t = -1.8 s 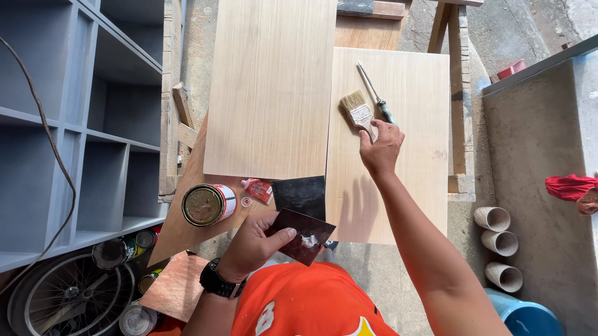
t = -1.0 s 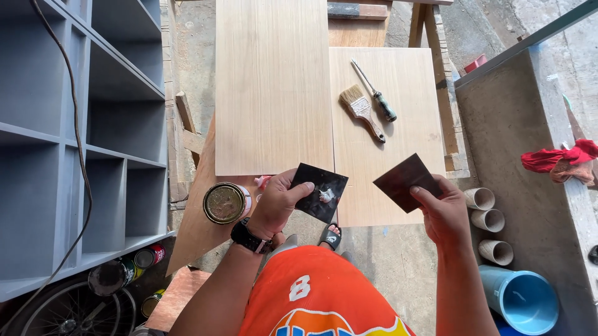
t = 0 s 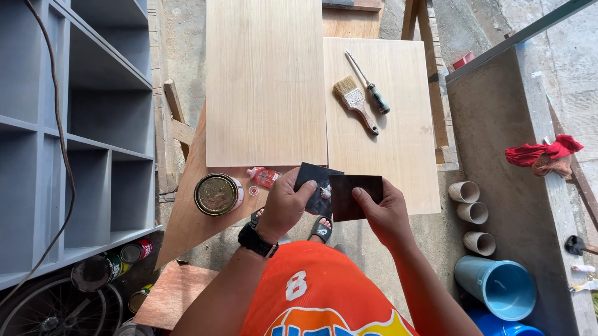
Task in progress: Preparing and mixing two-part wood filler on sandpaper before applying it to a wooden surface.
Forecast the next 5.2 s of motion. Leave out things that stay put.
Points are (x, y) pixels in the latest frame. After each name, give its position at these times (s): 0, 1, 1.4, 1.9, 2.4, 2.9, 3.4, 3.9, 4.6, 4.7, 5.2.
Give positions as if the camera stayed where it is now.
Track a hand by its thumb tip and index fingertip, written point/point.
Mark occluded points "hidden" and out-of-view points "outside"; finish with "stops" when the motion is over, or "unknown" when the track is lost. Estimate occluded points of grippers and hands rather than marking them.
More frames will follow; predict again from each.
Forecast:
dark square sheet with filler blob: (317, 189) (318, 181) (315, 184) (312, 186) (311, 188) (320, 187) (316, 190) (316, 189) (310, 176) (302, 171) (322, 173)
plain dark square sheet: (356, 197) (322, 209) (323, 213) (320, 212) (330, 208) (365, 193) (353, 185) (352, 190) (350, 201) (368, 190) (401, 218)
left hand: (316, 181)/(322, 180) (308, 176)/(294, 188) (308, 178)/(314, 179) (307, 179)/(314, 180) (304, 179)/(310, 180) (309, 178)/(318, 179) (310, 180)/(321, 184) (303, 180)/(312, 183) (294, 168)/(303, 169) (286, 164)/(292, 161) (320, 171)/(318, 159)
right hand: (354, 188)/(356, 189) (352, 216)/(327, 202) (358, 217)/(323, 215) (354, 210)/(317, 209) (358, 210)/(322, 209) (375, 195)/(362, 184) (352, 186)/(345, 181) (345, 188)/(340, 182) (339, 202)/(335, 195) (353, 188)/(352, 183) (351, 226)/(347, 207)

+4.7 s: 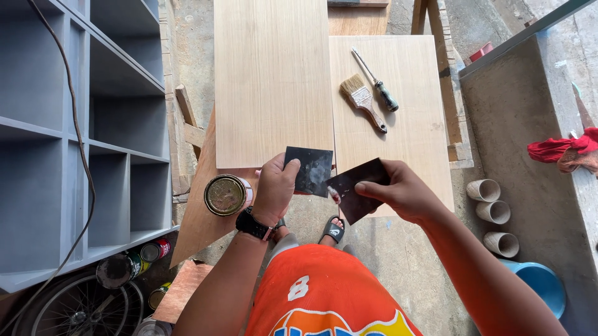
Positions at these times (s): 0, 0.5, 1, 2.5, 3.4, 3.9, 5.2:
dark square sheet with filler blob: (308, 172) (325, 174) (336, 179) (333, 197) (321, 195) stops
plain dark square sheet: (360, 189) (356, 200) (373, 192) (391, 183) (363, 197) (353, 199) (353, 196)
left hand: (292, 165)/(298, 162) (321, 171)/(320, 159) (333, 175)/(326, 164) (332, 190)/(336, 183) (319, 186)/(321, 180) (318, 183)/(318, 177) (321, 187)/(320, 181)
right hand: (357, 188)/(356, 183) (352, 226)/(347, 207) (378, 206)/(366, 195) (391, 179)/(391, 170) (367, 199)/(352, 191) (369, 208)/(338, 206) (375, 203)/(335, 206)

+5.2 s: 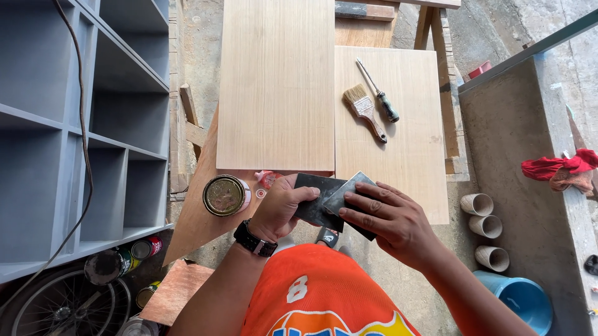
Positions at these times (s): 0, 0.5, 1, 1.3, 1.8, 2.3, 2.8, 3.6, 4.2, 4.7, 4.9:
dark square sheet with filler blob: (318, 201) (318, 200) (319, 200) (319, 200) (320, 200) (323, 200) (323, 198) (328, 189) (332, 198) (322, 177) (313, 170)
plain dark square sheet: (354, 203) (357, 204) (359, 206) (354, 202) (359, 206) (359, 198) (365, 199) (371, 198) (367, 186) (357, 212) (391, 187)
left hand: (322, 192)/(322, 186) (319, 190)/(318, 186) (319, 190)/(318, 186) (321, 191)/(321, 186) (319, 191)/(318, 187) (325, 190)/(325, 185) (324, 189)/(325, 184) (324, 182)/(328, 180) (325, 174)/(330, 196) (309, 156)/(314, 178) (293, 157)/(301, 164)
right hand: (375, 211)/(336, 212) (381, 214)/(340, 214) (384, 214)/(344, 217) (381, 213)/(340, 213) (386, 215)/(344, 218) (379, 207)/(343, 206) (388, 207)/(350, 210) (379, 198)/(364, 195) (373, 181)/(369, 180) (355, 207)/(356, 206) (395, 187)/(395, 181)

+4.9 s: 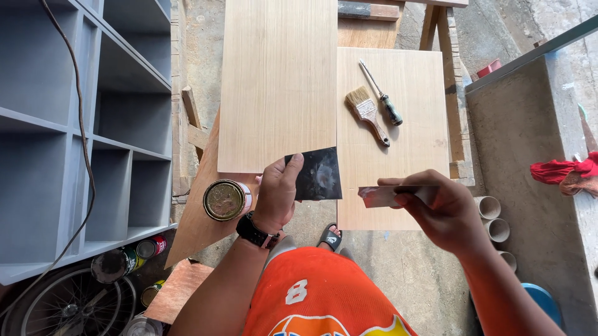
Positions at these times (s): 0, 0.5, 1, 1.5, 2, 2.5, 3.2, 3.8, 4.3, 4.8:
dark square sheet with filler blob: (315, 175) (350, 183) (352, 191) (336, 189) (340, 199) (345, 201) (338, 203) (337, 196) (343, 183) (360, 194)
plain dark square sheet: (392, 196) (385, 198) (391, 194) (396, 178) (410, 189) (396, 190) (381, 201) (366, 217) (376, 203) (399, 189)
left hand: (295, 161)/(302, 169) (338, 165)/(348, 166) (342, 171)/(353, 172) (322, 167)/(329, 166) (333, 181)/(339, 181) (341, 181)/(349, 188) (334, 183)/(340, 186) (330, 177)/(337, 184) (329, 168)/(339, 167) (349, 173)/(358, 170)
right hand: (396, 196)/(396, 190) (389, 224)/(374, 213) (394, 221)/(382, 207) (405, 191)/(399, 173) (420, 182)/(419, 169) (407, 186)/(402, 171) (390, 195)/(385, 184) (371, 211)/(364, 201) (388, 232)/(378, 217) (397, 215)/(390, 197)

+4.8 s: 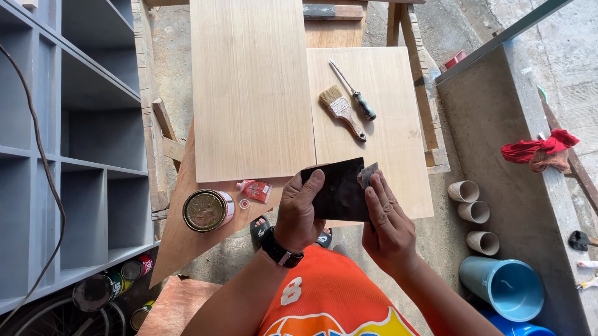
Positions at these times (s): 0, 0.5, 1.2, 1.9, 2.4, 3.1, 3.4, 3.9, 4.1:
dark square sheet with filler blob: (335, 190) (315, 202) (311, 205) (298, 204) stops
plain dark square sheet: (370, 182) (389, 189) (356, 208) (337, 205) (336, 209) (342, 205) (337, 203) stops
left hand: (322, 171)/(331, 168) (303, 184)/(309, 185) (300, 188)/(306, 192) (290, 184)/(299, 186) (290, 181)/(294, 184) (294, 180)/(297, 183) stops
right hand: (371, 208)/(362, 191) (403, 176)/(407, 162) (359, 201)/(358, 192) (347, 222)/(322, 215) (351, 227)/(319, 222) (351, 221)/(322, 218) (345, 219)/(318, 216) stops

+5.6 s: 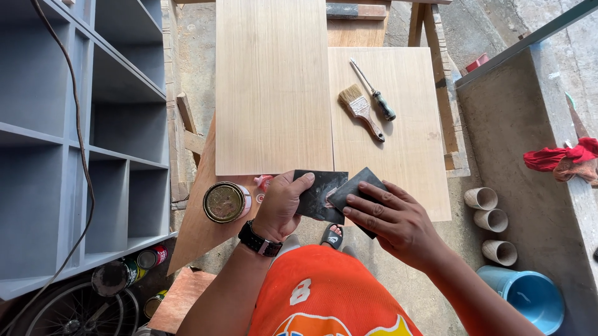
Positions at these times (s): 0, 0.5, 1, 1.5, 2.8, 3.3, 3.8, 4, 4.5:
dark square sheet with filler blob: (320, 196) (322, 190) (323, 194) (321, 200) (325, 183) (330, 189) (330, 197) (331, 198) (333, 206)
plain dark square sheet: (358, 198) (361, 198) (369, 191) (357, 191) (356, 203) (364, 198) (366, 196) (367, 192) (413, 200)
left hand: (315, 174)/(318, 177) (311, 173)/(321, 175) (313, 178)/(323, 178) (312, 181)/(320, 192) (308, 171)/(310, 182) (318, 173)/(324, 177) (318, 179)/(327, 177) stops
right hand: (369, 212)/(342, 211) (371, 204)/(354, 199) (377, 188)/(372, 185) (365, 183)/(360, 184) (365, 234)/(352, 219) (368, 227)/(360, 210) (372, 225)/(363, 206) (374, 224)/(364, 203) (421, 188)/(415, 172)

